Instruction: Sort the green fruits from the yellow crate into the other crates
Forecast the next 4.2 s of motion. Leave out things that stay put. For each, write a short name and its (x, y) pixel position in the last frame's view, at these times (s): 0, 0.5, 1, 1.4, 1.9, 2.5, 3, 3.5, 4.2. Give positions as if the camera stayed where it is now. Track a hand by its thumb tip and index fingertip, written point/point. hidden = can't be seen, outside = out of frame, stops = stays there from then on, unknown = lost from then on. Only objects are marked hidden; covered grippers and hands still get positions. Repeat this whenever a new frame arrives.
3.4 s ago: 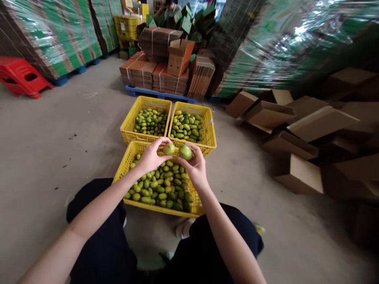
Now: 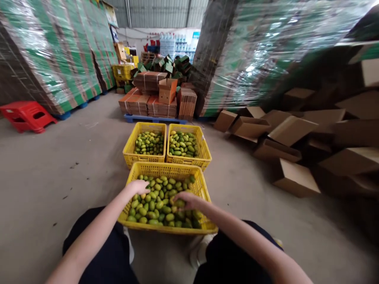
plump green mango: (180, 203) (191, 180) (191, 180) (191, 180) (191, 180) (191, 180) hidden hidden hidden
large yellowish mango: hidden hidden hidden hidden (185, 180) (180, 171) (189, 168) (185, 172) (183, 172)
left hand: (155, 190)/(151, 187) (147, 194)/(145, 189) (146, 191)/(145, 184) (146, 190)/(145, 184) (154, 204)/(155, 201) (160, 205)/(156, 201) (176, 177)/(175, 167) (178, 178)/(175, 171) (174, 169)/(174, 169)
right hand: (173, 182)/(174, 182) (189, 173)/(189, 173) (182, 196)/(183, 191) (176, 197)/(175, 191) (186, 170)/(181, 178) (183, 161)/(176, 169) (186, 172)/(189, 163) (182, 176)/(184, 169) (185, 165)/(181, 165)

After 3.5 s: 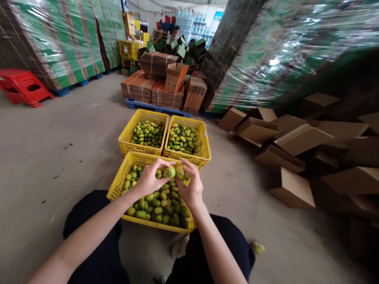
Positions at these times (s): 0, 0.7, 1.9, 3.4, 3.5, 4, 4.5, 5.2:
large yellowish mango: (181, 171) (178, 171) (177, 166) (176, 181) (178, 180) (175, 176) (181, 169) (179, 171)
yellow-green mango: (169, 172) (167, 170) (168, 163) (156, 168) (156, 169) (161, 167) (166, 164) (169, 165)
left hand: (172, 177)/(169, 169) (168, 166)/(169, 166) (167, 166)/(169, 162) (159, 158)/(163, 164) (158, 160)/(163, 166) (160, 163)/(165, 166) (172, 173)/(164, 161) (168, 172)/(170, 162)
right hand: (177, 175)/(180, 168) (182, 164)/(178, 162) (182, 166)/(178, 159) (175, 166)/(174, 171) (178, 165)/(173, 171) (176, 169)/(173, 171) (174, 172)/(182, 165) (177, 173)/(180, 163)

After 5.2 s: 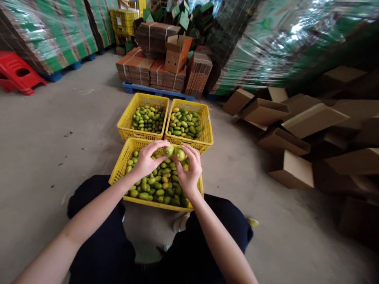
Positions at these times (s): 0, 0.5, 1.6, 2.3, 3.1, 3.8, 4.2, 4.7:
large yellowish mango: (180, 155) (178, 153) (181, 162) (182, 162) (179, 159) (179, 158) (179, 161) (175, 160)
yellow-green mango: (169, 150) (164, 144) (161, 149) (158, 150) (161, 155) (159, 154) (159, 153) (162, 150)
left hand: (168, 156)/(170, 147) (160, 144)/(166, 141) (162, 146)/(163, 145) (161, 145)/(162, 149) (166, 148)/(170, 148) (164, 150)/(165, 152) (157, 148)/(166, 150) (160, 146)/(165, 151)
right hand: (178, 158)/(180, 147) (179, 154)/(178, 149) (179, 153)/(181, 155) (182, 151)/(179, 156) (178, 152)/(178, 155) (176, 152)/(177, 154) (179, 153)/(169, 156) (176, 155)/(170, 157)

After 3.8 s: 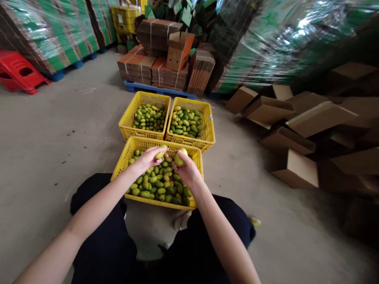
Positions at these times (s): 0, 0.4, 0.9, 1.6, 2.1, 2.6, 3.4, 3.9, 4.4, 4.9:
large yellowish mango: (181, 157) (181, 160) (177, 159) (180, 153) (180, 153) (188, 150) (186, 156) (181, 161) (181, 163) (183, 160)
yellow-green mango: (160, 152) (160, 152) (164, 148) (166, 147) (168, 148) (160, 146) (158, 150) (161, 151) (161, 152) (158, 147)
left hand: (166, 148)/(167, 151) (158, 147)/(168, 149) (162, 144)/(167, 150) (170, 154)/(166, 137) (170, 155)/(168, 142) (161, 141)/(166, 139) (162, 140)/(164, 149) (166, 141)/(169, 148) (164, 137)/(169, 150) (159, 140)/(161, 141)
right hand: (178, 150)/(179, 152) (181, 151)/(171, 154) (178, 154)/(172, 156) (177, 152)/(181, 150) (175, 158)/(183, 147) (190, 148)/(186, 147) (182, 149)/(184, 151) (181, 149)/(178, 151) (181, 150)/(174, 150) (182, 155)/(178, 149)

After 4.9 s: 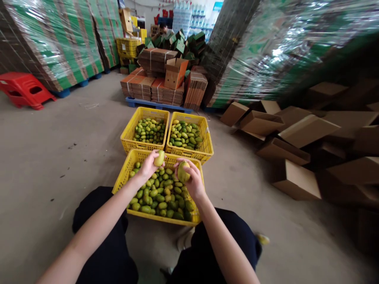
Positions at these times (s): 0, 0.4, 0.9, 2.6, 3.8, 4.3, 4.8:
large yellowish mango: (184, 171) (181, 165) (181, 165) (168, 216) hidden hidden hidden
yellow-green mango: (159, 159) (168, 160) (165, 158) hidden hidden hidden hidden
left hand: (160, 152)/(162, 153) (173, 168)/(169, 156) (167, 156)/(166, 154) (144, 202)/(145, 201) (146, 205)/(144, 199) unknown
right hand: (182, 167)/(178, 160) (178, 169)/(182, 157) (179, 167)/(185, 156) (157, 204)/(162, 199) unknown

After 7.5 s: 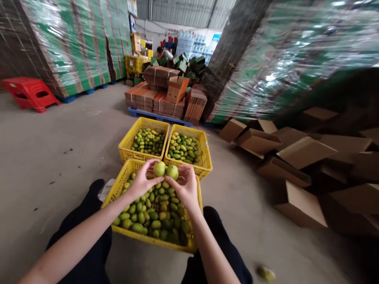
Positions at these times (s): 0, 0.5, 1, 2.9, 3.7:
left hand: (164, 178)/(159, 162) (162, 172)/(160, 161) (162, 173)/(163, 161) (154, 168)/(161, 166) (163, 175)/(159, 162)
right hand: (167, 177)/(179, 169) (171, 174)/(178, 167) (174, 172)/(181, 163) unknown

